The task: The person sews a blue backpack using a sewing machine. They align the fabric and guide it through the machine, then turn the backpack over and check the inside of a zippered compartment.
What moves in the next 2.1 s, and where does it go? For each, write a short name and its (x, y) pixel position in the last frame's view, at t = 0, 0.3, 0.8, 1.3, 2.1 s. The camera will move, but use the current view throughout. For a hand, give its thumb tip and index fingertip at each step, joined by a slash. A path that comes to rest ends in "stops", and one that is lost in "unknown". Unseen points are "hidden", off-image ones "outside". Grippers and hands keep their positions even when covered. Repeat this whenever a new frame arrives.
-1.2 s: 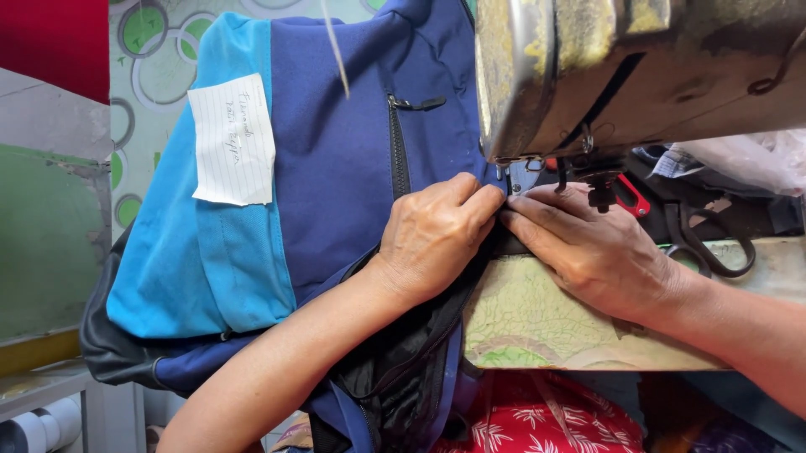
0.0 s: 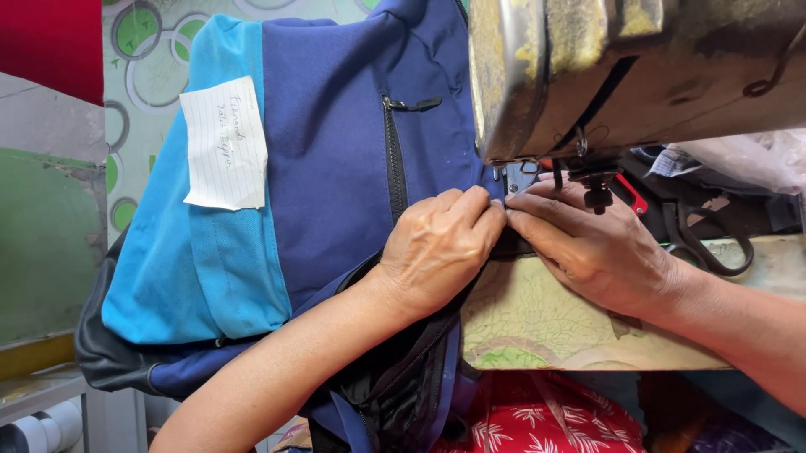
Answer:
right hand: (530, 219)/(508, 212) (523, 214)/(509, 198) (531, 212)/(509, 197) (535, 207)/(512, 194) (537, 223)/(513, 213)

